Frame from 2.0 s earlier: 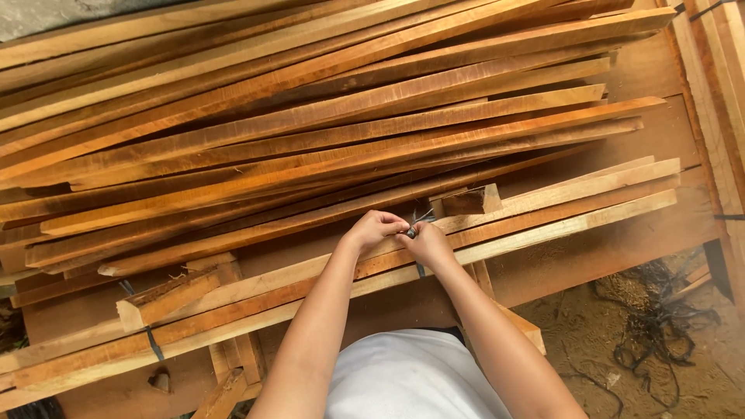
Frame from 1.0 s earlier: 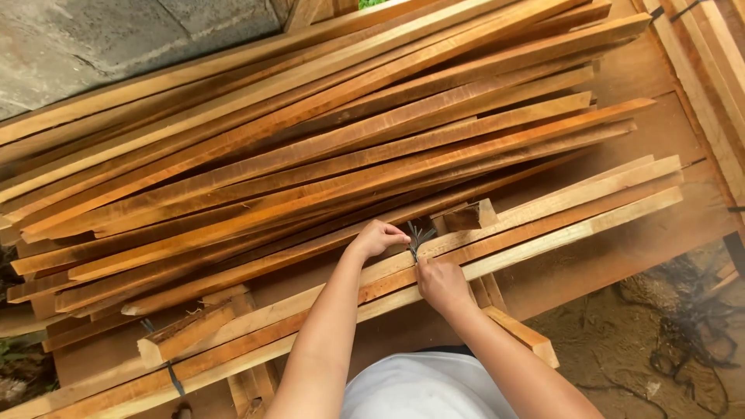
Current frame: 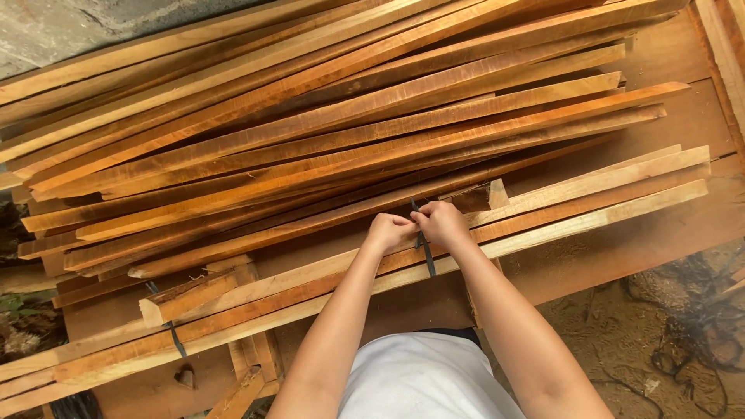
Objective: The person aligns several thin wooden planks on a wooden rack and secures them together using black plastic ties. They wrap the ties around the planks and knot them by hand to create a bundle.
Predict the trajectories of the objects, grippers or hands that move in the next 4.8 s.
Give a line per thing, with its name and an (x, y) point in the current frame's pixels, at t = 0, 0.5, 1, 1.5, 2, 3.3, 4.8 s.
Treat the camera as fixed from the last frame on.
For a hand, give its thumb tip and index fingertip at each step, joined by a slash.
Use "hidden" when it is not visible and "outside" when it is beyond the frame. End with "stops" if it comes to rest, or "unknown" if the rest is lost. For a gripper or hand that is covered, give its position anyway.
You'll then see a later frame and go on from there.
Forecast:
tied bundle of thin wooden planks: (372, 265) (372, 265) (372, 265) (351, 268) (323, 306) (335, 377) (323, 367)
black plastic tie: (423, 239) (427, 238) (432, 229) (438, 212) (438, 222) (459, 295) hidden
left hand: (420, 228)/(415, 226) (426, 232)/(422, 229) (372, 231)/(373, 232) (350, 263)/(335, 244) (340, 287)/(323, 260) (349, 329)/(330, 297) (359, 323)/(338, 289)
right hand: (416, 218)/(419, 216) (420, 198)/(422, 204) (427, 200)/(430, 199) (365, 257)/(377, 237) (358, 284)/(378, 247) (386, 325)/(389, 285) (393, 329)/(388, 278)

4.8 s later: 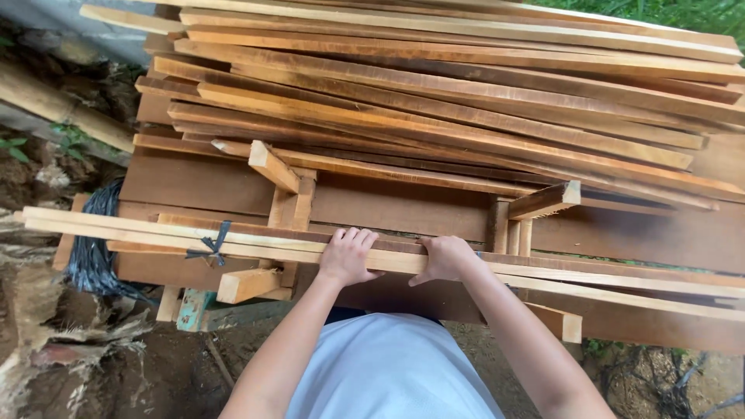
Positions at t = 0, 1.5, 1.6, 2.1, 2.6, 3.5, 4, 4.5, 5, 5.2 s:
tied bundle of thin wooden planks: (390, 256) (298, 251) (296, 252) (284, 242) (285, 245) (352, 259) (378, 263) (402, 267) (401, 260) (398, 267)
black plastic tie: hidden hidden hidden hidden hidden hidden (477, 282) (459, 293) (455, 275) (451, 286)
left hand: (379, 275)/(375, 237) (174, 271)/(208, 251) (176, 267)/(209, 249) (164, 252)/(196, 245) (168, 247)/(197, 249) (333, 230)/(347, 248) (407, 263)/(413, 279) (484, 272)/(461, 271) (494, 267)/(466, 259) (481, 278)/(459, 261)
right hand: (414, 288)/(420, 249) (168, 222)/(202, 231) (162, 219)/(197, 231) (160, 213)/(189, 219) (180, 214)/(195, 215) (341, 237)/(367, 242) (429, 233)/(420, 231) (488, 283)/(461, 288) (504, 259)/(468, 254) (505, 265)/(469, 261)

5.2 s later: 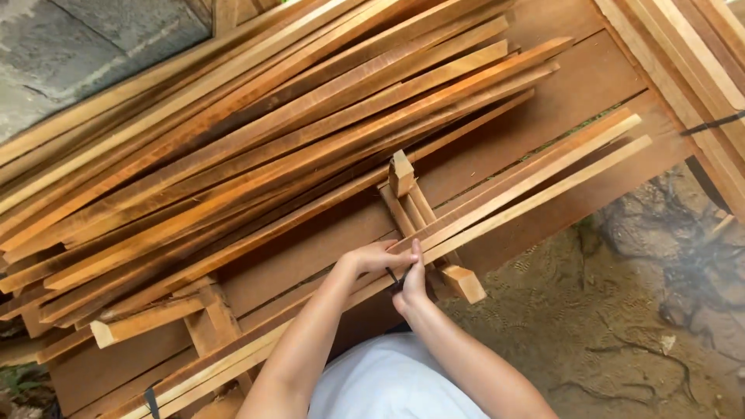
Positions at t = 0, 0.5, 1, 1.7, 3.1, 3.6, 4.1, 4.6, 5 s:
tied bundle of thin wooden planks: (338, 293) (320, 310) (305, 308) (301, 312) (314, 307) (298, 273) (303, 271) stops
black plastic tie: (395, 279) (394, 283) (396, 277) (396, 275) hidden (365, 229) hidden hidden hidden
left hand: (413, 258)/(396, 247) (324, 312)/(307, 285) (289, 308)/(284, 306) (300, 339)/(278, 298) (269, 316)/(309, 317) (267, 280)/(287, 284) (323, 296)/(287, 251) (323, 301)/(296, 250) (323, 298)/(297, 251)
right hand: (420, 237)/(397, 246) (370, 313)/(369, 319) (319, 279)/(336, 269) (331, 321)/(313, 278) (310, 283)/(340, 269) (304, 260)/(311, 243) (335, 269)/(333, 240) (350, 287)/(334, 226) (351, 286)/(335, 229)

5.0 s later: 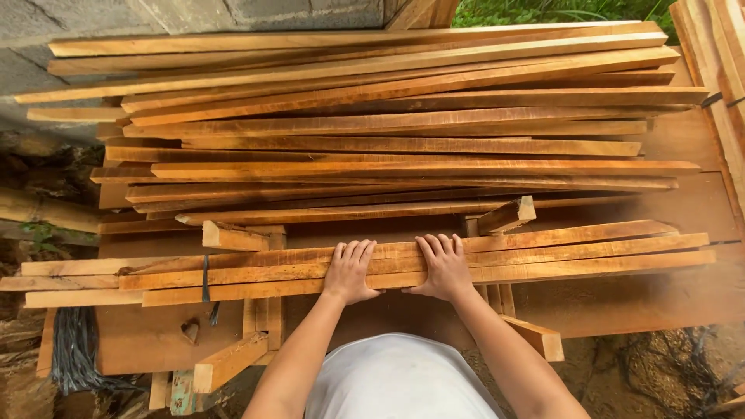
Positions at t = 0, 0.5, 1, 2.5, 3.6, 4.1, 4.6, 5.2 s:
tied bundle of thin wooden planks: (375, 265) (377, 266) (377, 267) (373, 267) (371, 267) (381, 268) (379, 288) (374, 293)
left hand: (377, 293)/(374, 242) (377, 293)/(372, 241) (377, 294)/(373, 242) (338, 264)/(320, 243) (335, 262)/(322, 246) (334, 267)/(323, 253) (337, 308)/(319, 275) (352, 320)/(344, 281)
right hand: (410, 293)/(417, 237) (410, 291)/(416, 236) (410, 293)/(418, 238) (412, 292)/(419, 238) (396, 275)/(417, 254) (403, 284)/(419, 256) (403, 307)/(419, 265) (416, 315)/(419, 277)

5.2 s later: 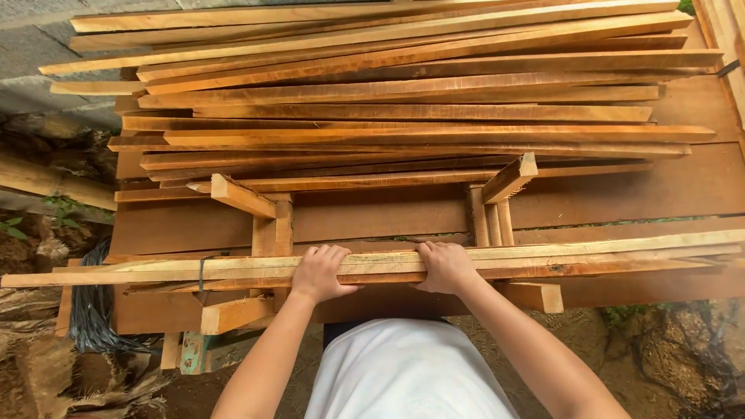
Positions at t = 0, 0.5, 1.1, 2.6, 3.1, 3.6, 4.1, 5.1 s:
tied bundle of thin wooden planks: (377, 267) (380, 267) (378, 267) (371, 263) (377, 261) (363, 274) (356, 265) (351, 268)
left hand: (355, 291)/(348, 254) (357, 288)/(349, 253) (357, 288)/(348, 253) (357, 286)/(346, 251) (357, 286)/(348, 250) (341, 296)/(333, 258) (343, 291)/(335, 255) (426, 291)/(423, 251)
right hand: (418, 288)/(422, 252) (417, 286)/(421, 251) (417, 288)/(418, 252) (412, 286)/(416, 248) (415, 286)/(424, 249) (399, 294)/(407, 257) (397, 290)/(404, 251) (455, 269)/(446, 276)

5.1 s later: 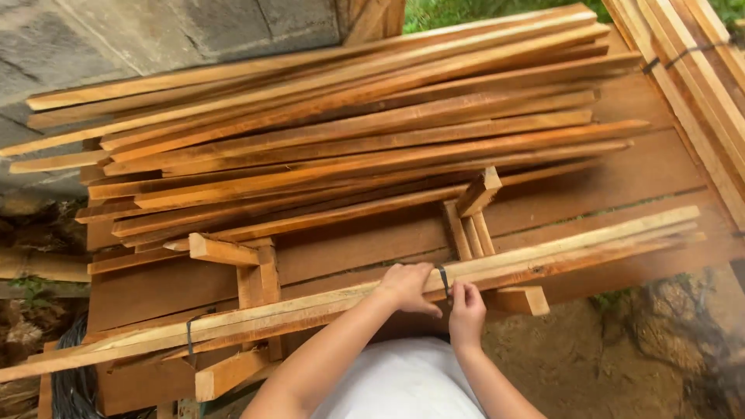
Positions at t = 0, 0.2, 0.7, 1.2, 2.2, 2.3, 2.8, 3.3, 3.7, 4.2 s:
tied bundle of thin wooden planks: (355, 300) (359, 295) (359, 297) (366, 296) (352, 301) (352, 301) (328, 309) (328, 305) (343, 303) (366, 301)
left hand: (434, 311)/(423, 271) (433, 302)/(426, 269) (435, 298)/(426, 273) (455, 266)/(431, 272) (339, 326)/(350, 339) (303, 329)/(320, 335) (278, 292)/(305, 308) (290, 290)/(302, 306) (339, 328)/(343, 326) (371, 318)/(359, 282)
right hand: (458, 284)/(451, 292) (473, 282)/(453, 288) (478, 256)/(451, 264) (498, 274)/(465, 270) (398, 316)/(397, 325) (353, 298)/(355, 293) (310, 340)/(306, 300) (312, 329)/(308, 294) (373, 294)/(373, 272) (396, 300)/(415, 270)

